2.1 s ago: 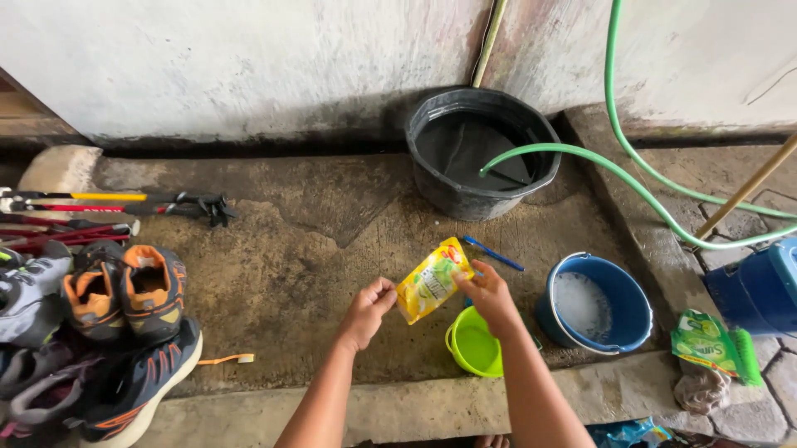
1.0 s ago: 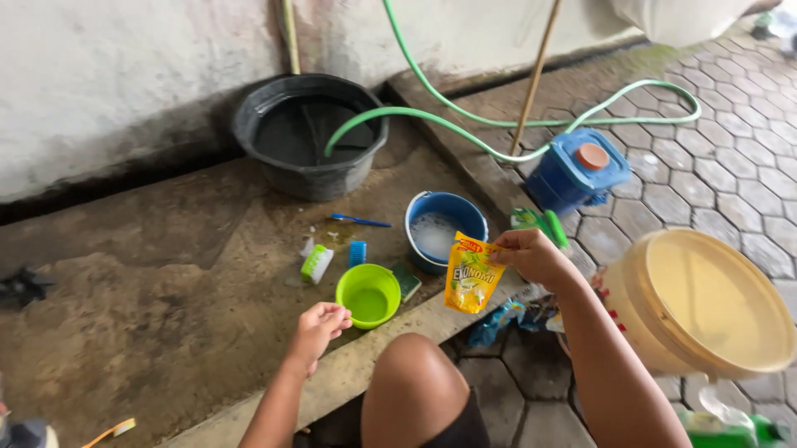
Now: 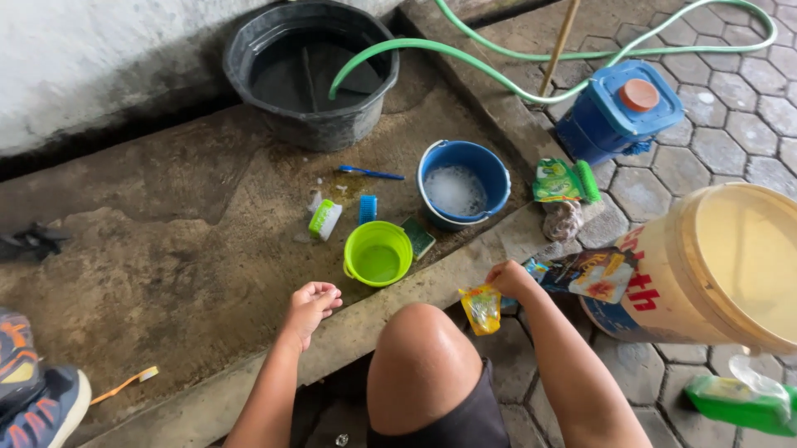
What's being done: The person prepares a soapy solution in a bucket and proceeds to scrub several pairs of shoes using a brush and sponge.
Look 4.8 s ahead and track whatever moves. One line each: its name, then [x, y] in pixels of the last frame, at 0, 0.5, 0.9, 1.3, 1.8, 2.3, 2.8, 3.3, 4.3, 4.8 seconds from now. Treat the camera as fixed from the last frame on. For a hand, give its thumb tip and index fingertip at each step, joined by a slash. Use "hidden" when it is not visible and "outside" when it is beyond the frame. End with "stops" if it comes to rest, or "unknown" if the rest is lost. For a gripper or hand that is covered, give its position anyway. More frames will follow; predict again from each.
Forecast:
dark sneaker with orange stripes and white sole: [45, 413] [45, 413] [45, 413] [45, 413] outside outside [193, 341] [235, 324] [235, 324] [244, 322]
orange toothbrush: [124, 385] [124, 385] [124, 385] [124, 385] [124, 385] [124, 385] [124, 385] [95, 404] [327, 229] [416, 269]
small lime green bucket: [377, 254] [377, 254] [368, 268] [375, 255] [361, 265] stops
left hand: [335, 291]/[333, 288] [334, 300]/[333, 298] [298, 307]/[291, 309] [51, 385]/[55, 384] outside outside [221, 350]/[217, 363] [132, 370]/[132, 358] [296, 225]/[293, 225] [232, 316]/[228, 314]
right hand: [490, 282]/[487, 279] [440, 270]/[444, 257] [396, 264]/[393, 245] [395, 232]/[389, 226] [348, 212]/[344, 200] [349, 262]/[334, 245] [343, 275]/[332, 255] [398, 230]/[396, 210] [343, 253]/[353, 258] [411, 256]/[418, 257]

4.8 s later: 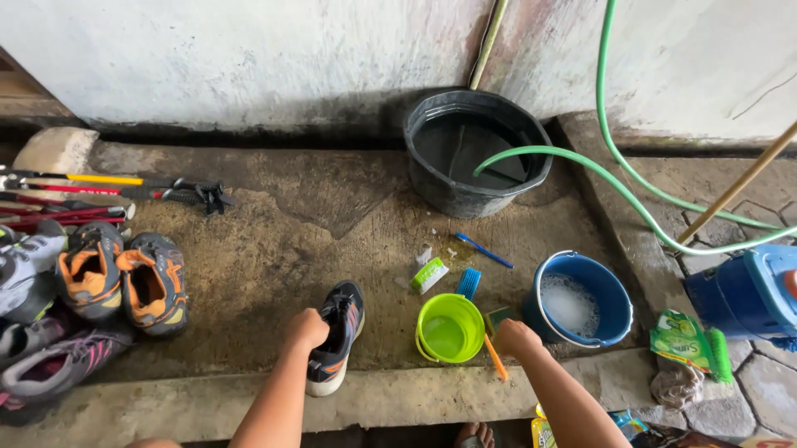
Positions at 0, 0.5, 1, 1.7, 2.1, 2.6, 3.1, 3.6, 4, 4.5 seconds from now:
dark sneaker with orange stripes and white sole: [335, 333] [374, 335] [347, 340] [302, 292] [303, 298] [291, 322] [314, 318] [342, 315] [354, 303] [347, 306]
large black basin: [477, 152] [477, 152] [477, 152] [481, 148] [480, 155] [477, 192] [475, 202] [460, 202] stops
left hand: [325, 322]/[318, 319] [364, 323]/[360, 330] [341, 314]/[332, 323] [283, 309]/[284, 297] [275, 319]/[277, 304] [278, 311]/[273, 320] [313, 298]/[303, 299] [349, 298]/[335, 292] [353, 309]/[340, 277] [342, 312]/[343, 285]
right hand: [500, 343]/[505, 345] [443, 309]/[449, 300] [378, 314]/[383, 300] [447, 195]/[451, 185] [464, 204]/[462, 207] [476, 252]/[472, 249] [476, 274]/[475, 260] [404, 312]/[406, 291] [381, 304]/[382, 303] [422, 286]/[424, 283]

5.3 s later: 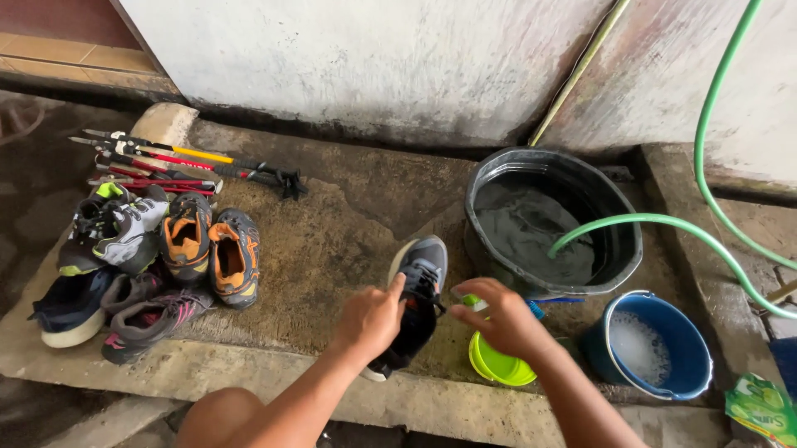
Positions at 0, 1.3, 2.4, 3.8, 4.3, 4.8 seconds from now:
dark sneaker with orange stripes and white sole: [412, 304] [418, 335] [415, 321] [412, 307] [423, 322] [417, 310]
left hand: [403, 307]/[399, 279] [410, 324]/[403, 314] [409, 308]/[401, 302] [401, 296]/[393, 304] [415, 309]/[407, 310] [405, 299]/[402, 293]
right hand: [456, 311]/[461, 290] [466, 292]/[478, 271] [432, 319]/[431, 296] [495, 303]/[499, 304] [440, 321]/[450, 323] [463, 310]/[454, 295]

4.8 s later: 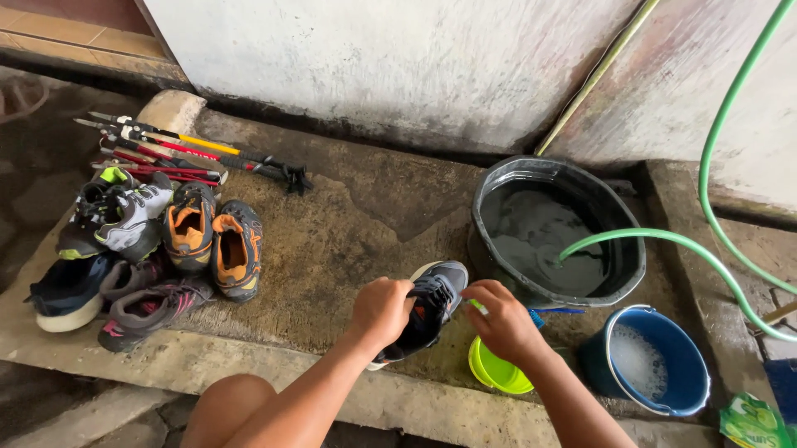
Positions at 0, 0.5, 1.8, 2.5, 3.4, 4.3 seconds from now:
dark sneaker with orange stripes and white sole: [422, 311] [424, 323] [423, 322] [424, 326] [431, 333] [432, 333]
left hand: [411, 299]/[408, 293] [409, 306]/[411, 316] [410, 305]/[412, 313] [418, 315]/[414, 314] [423, 319]/[418, 328] [422, 316]/[423, 325]
right hand: [469, 313]/[461, 298] [446, 321]/[443, 323] [441, 333]/[438, 329] [445, 334]/[441, 341] [445, 328]/[445, 322] [464, 317]/[469, 318]

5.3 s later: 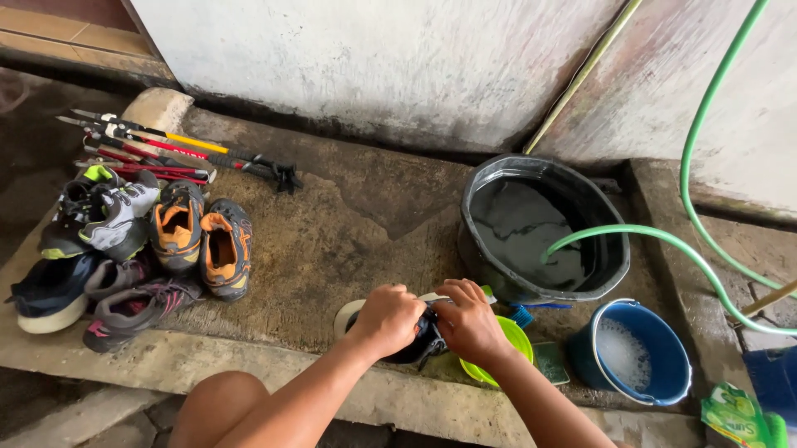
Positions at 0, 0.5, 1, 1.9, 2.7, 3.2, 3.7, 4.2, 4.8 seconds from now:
dark sneaker with orange stripes and white sole: [422, 331] [423, 329] [422, 328] [421, 330] [419, 331] [417, 332] [417, 319] [416, 317] [416, 311]
left hand: [409, 315]/[410, 321] [408, 315]/[410, 322] [407, 312]/[410, 320] [408, 314]/[410, 321] [409, 317]/[408, 323] [404, 318]/[405, 321] [405, 306]/[404, 312] [405, 300]/[402, 306] [408, 291]/[406, 289]
right hand: [440, 318]/[434, 308] [464, 300]/[458, 290] [467, 295]/[467, 292] [469, 302]/[461, 290] [459, 311]/[449, 288] [484, 282]/[481, 270] [443, 318]/[438, 317] [438, 317]/[436, 324] [444, 295]/[448, 300]

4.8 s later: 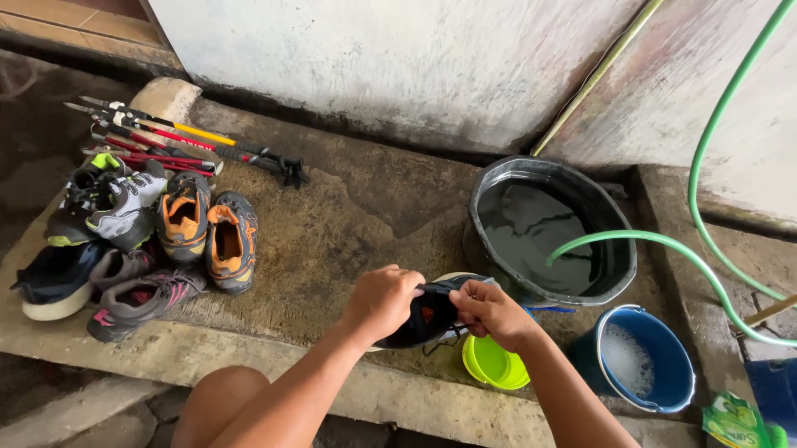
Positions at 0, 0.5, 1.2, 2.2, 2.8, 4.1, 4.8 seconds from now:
dark sneaker with orange stripes and white sole: [425, 312] [428, 306] [419, 297] [414, 294] [419, 298] [418, 300] [406, 284]
left hand: [418, 291]/[415, 290] [415, 284]/[415, 279] [405, 283]/[405, 279] [397, 277]/[400, 270] [406, 283]/[406, 278] [407, 284]/[407, 279] [389, 268]/[392, 261]
right hand: [453, 297]/[457, 302] [457, 307]/[458, 277] [470, 326]/[463, 293] [461, 314]/[460, 286] [444, 310]/[444, 294] [457, 318]/[454, 297] [469, 336]/[463, 319]

